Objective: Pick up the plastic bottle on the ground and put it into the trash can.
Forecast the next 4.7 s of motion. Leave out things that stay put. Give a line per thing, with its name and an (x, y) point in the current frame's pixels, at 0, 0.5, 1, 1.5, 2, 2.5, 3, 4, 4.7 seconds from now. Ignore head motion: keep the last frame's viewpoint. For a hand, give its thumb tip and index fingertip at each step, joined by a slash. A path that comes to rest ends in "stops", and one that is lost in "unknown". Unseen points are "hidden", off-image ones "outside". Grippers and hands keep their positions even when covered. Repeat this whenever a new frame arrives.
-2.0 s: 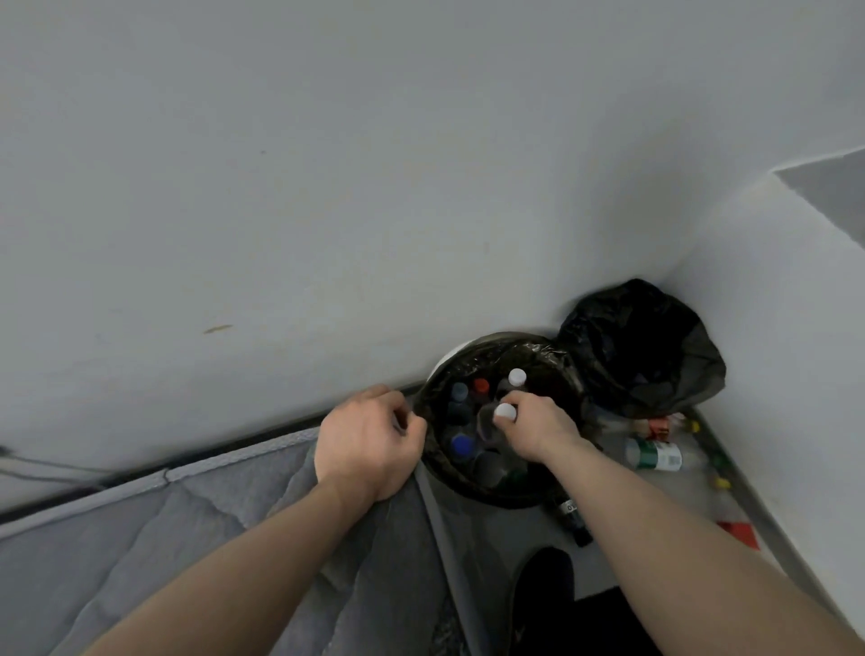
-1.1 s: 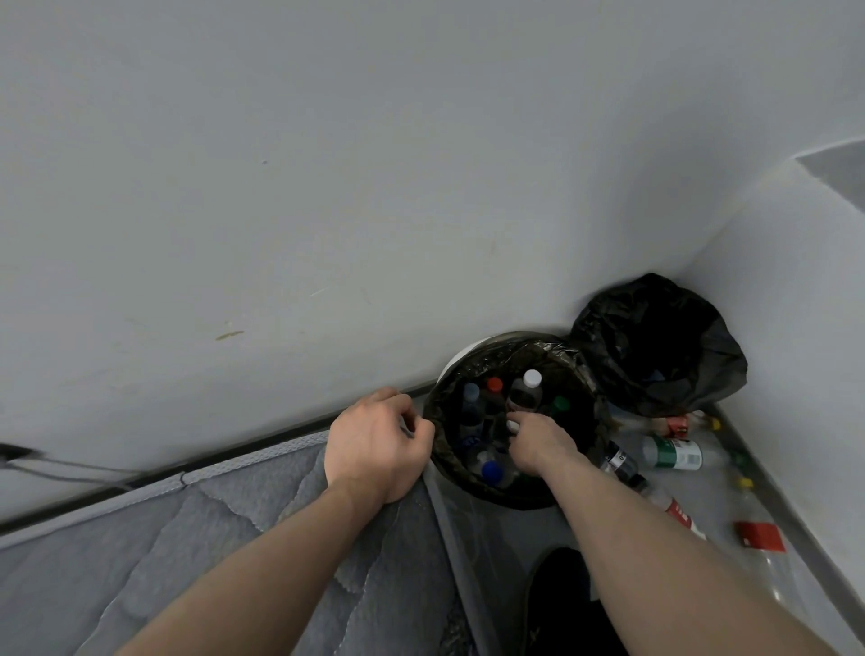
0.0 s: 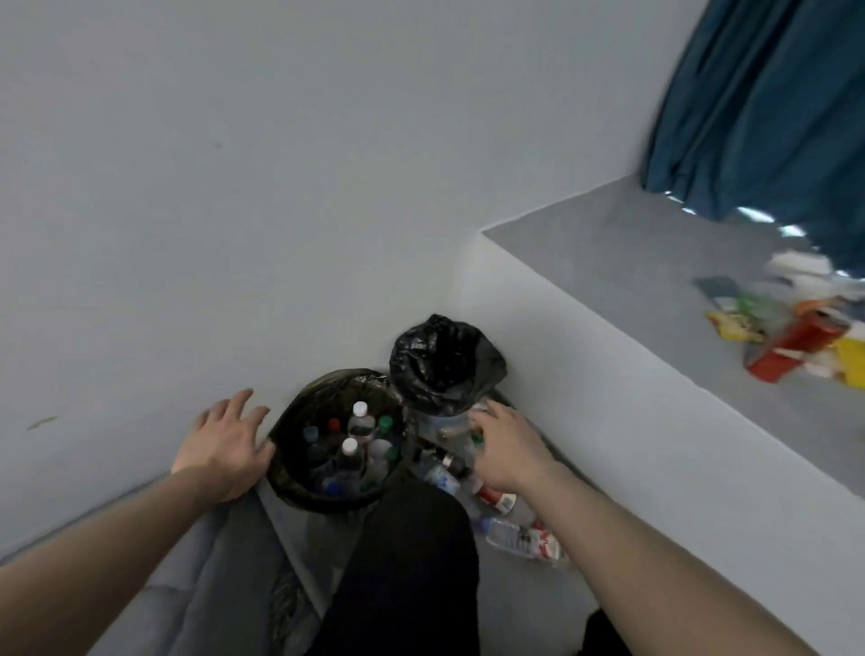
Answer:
red-capped bottle with red label: (492, 495) (492, 495) (492, 495) (492, 495) (506, 514) (537, 510) (594, 466) (518, 436) (445, 381)
white-capped bottle with white and orange label: (530, 542) (530, 542) (530, 542) (530, 542) (530, 553) (569, 555) (679, 569) (576, 436) (566, 357)
left hand: (272, 437)/(266, 408) (523, 432)/(516, 396) (540, 530)/(527, 491) (523, 513)/(520, 487) (505, 512)/(514, 495) (548, 521)/(539, 485) (639, 488)/(601, 439) (539, 436)/(522, 412) (437, 353)/(418, 368)
right hand: (474, 453)/(471, 411) (686, 562)/(684, 508) (685, 599)/(680, 554) (599, 585)/(599, 553) (556, 572)/(566, 553) (594, 583)/(597, 574) (709, 564)/(723, 583) (569, 431)/(583, 428) (556, 355)/(572, 344)

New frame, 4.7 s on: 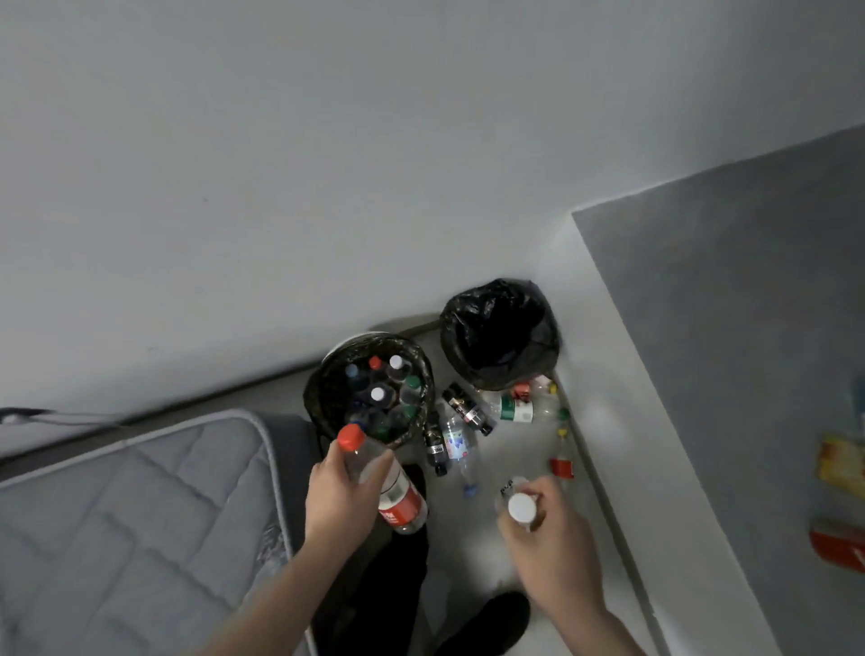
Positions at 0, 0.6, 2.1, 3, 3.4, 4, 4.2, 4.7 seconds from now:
red-capped bottle with red label: (387, 483) (328, 392) (340, 373) stops
white-capped bottle with white and orange label: (518, 502) (411, 393) (385, 387) (361, 360) (368, 354) (365, 358) (368, 354) (372, 355)
left hand: (390, 455)/(370, 460) (307, 381)/(291, 381) (267, 413)/(258, 406) (266, 411)/(261, 409) stops
right hand: (498, 508)/(520, 504) (400, 395)/(424, 389) (371, 383)/(390, 378) (342, 337)/(355, 331) (352, 345)/(363, 337) (350, 342)/(352, 316) (355, 350)/(355, 315) (376, 412)/(380, 372)

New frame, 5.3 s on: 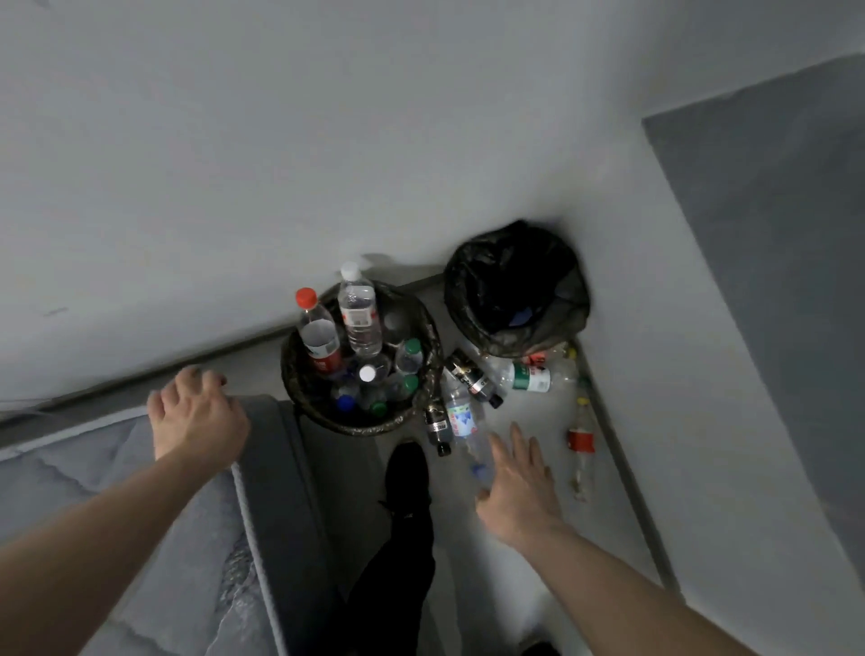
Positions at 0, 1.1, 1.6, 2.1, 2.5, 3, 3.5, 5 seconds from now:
red soda can: hidden outside outside outside outside outside outside (595, 540)
left hand: (229, 404)/(219, 386) outside outside outside outside outside (581, 600)/(561, 559) (488, 520)/(479, 488)
right hand: (485, 489)/(495, 426) outside outside outside outside outside outside (578, 552)/(605, 531)

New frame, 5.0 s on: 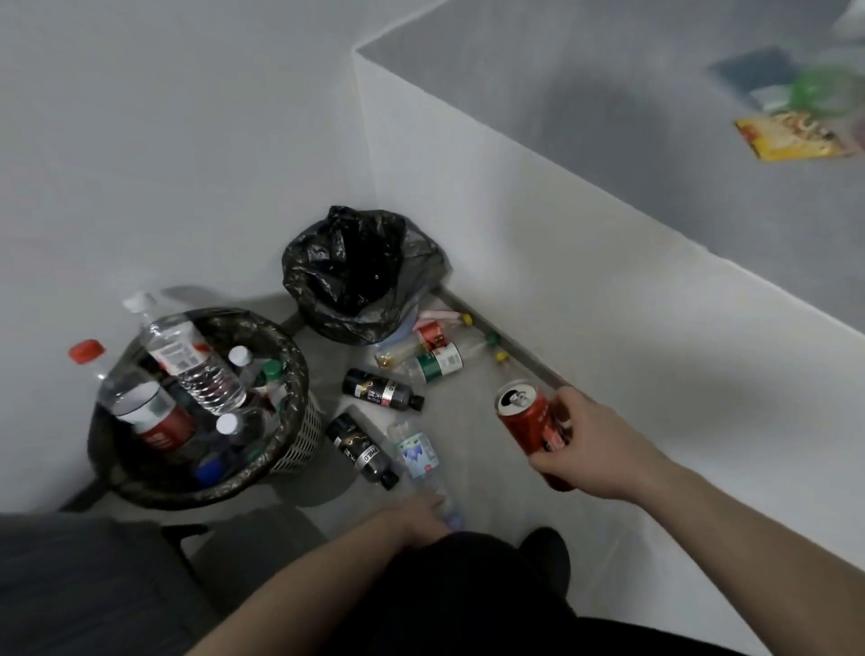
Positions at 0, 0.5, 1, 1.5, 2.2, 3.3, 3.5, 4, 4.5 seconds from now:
red soda can: (535, 430) (550, 426) (484, 377) (295, 379) (303, 367) (143, 411) (130, 433) (128, 453) (125, 449)
blue-capped bottle with blue label: (420, 460) (423, 445) (393, 482) (131, 413) (222, 351) stops
left hand: (458, 527)/(439, 502) (470, 516)/(458, 505) (378, 515)/(380, 491) (43, 377)/(29, 383) (189, 319)/(168, 313) outside outside outside outside
right hand: (532, 461)/(545, 419) (545, 447)/(558, 415) (472, 407)/(495, 364) (263, 420)/(296, 362) (272, 390)/(301, 347) (114, 456)/(126, 389) (116, 477)/(129, 426) (132, 492)/(130, 441) (157, 472)/(154, 416)

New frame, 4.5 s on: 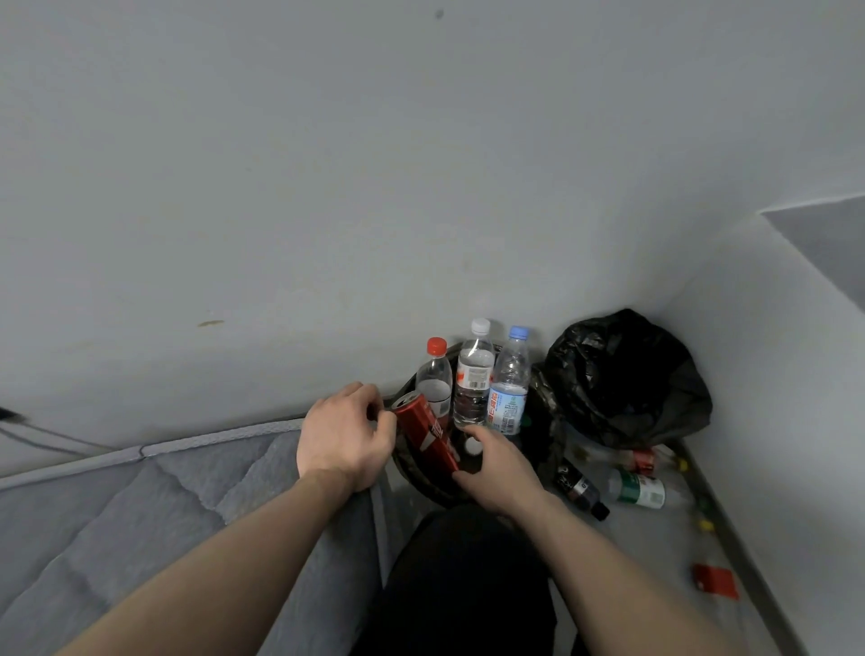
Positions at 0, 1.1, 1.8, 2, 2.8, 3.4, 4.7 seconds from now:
black bottle: (531, 516) (531, 516) (531, 516) (533, 520) (538, 540) (600, 552) (476, 429)
yellow-capped bottle with red label: (722, 587) (722, 587) (722, 587) (722, 587) (721, 587) outside (725, 483)
left hand: (383, 416)/(374, 424) (496, 475)/(495, 457) (613, 612)/(591, 576) (590, 607)/(575, 574) (561, 607)/(560, 584) (631, 630)/(645, 602) (503, 394)/(470, 394)
right hand: (455, 474)/(462, 425) outside outside (738, 652)/(749, 621) (714, 643)/(698, 619) outside (713, 570)/(730, 529)

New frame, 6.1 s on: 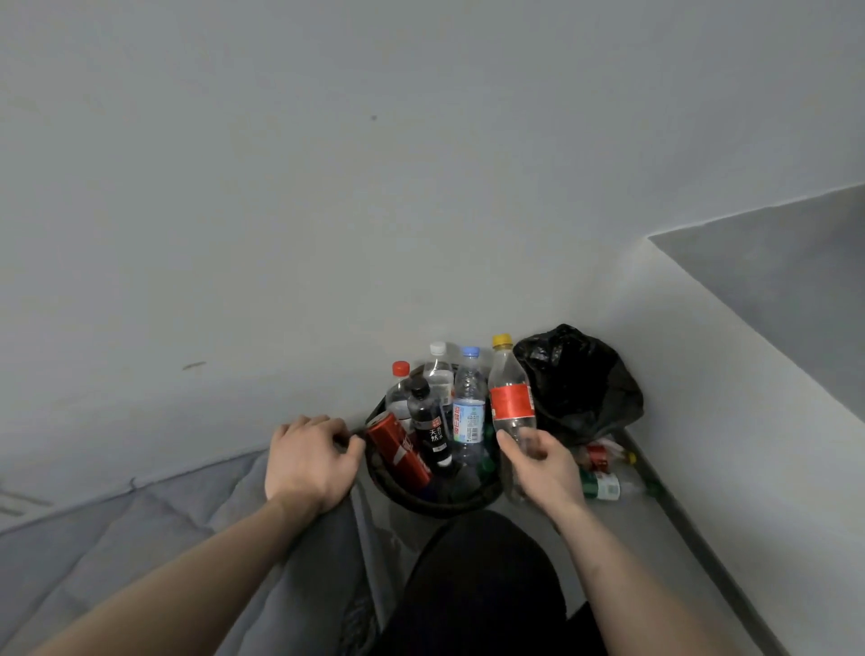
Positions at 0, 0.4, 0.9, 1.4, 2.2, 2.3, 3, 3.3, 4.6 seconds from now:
yellow-capped bottle with red label: (512, 410) (485, 414) (450, 432) (452, 430) stops
left hand: (355, 440)/(345, 453) (354, 440)/(345, 456) (353, 440)/(344, 458) (354, 441)/(344, 459) (357, 440)/(351, 450) (360, 441)/(357, 438) (581, 534)/(605, 497) (632, 571)/(645, 533) (559, 536)/(547, 525)
right hand: (500, 434)/(514, 438) (467, 453)/(484, 433) (454, 473)/(465, 443) (446, 468)/(468, 432) (536, 497)/(546, 442) (567, 518)/(574, 459) outside/(811, 604) outside/(847, 636) (621, 521)/(625, 475)

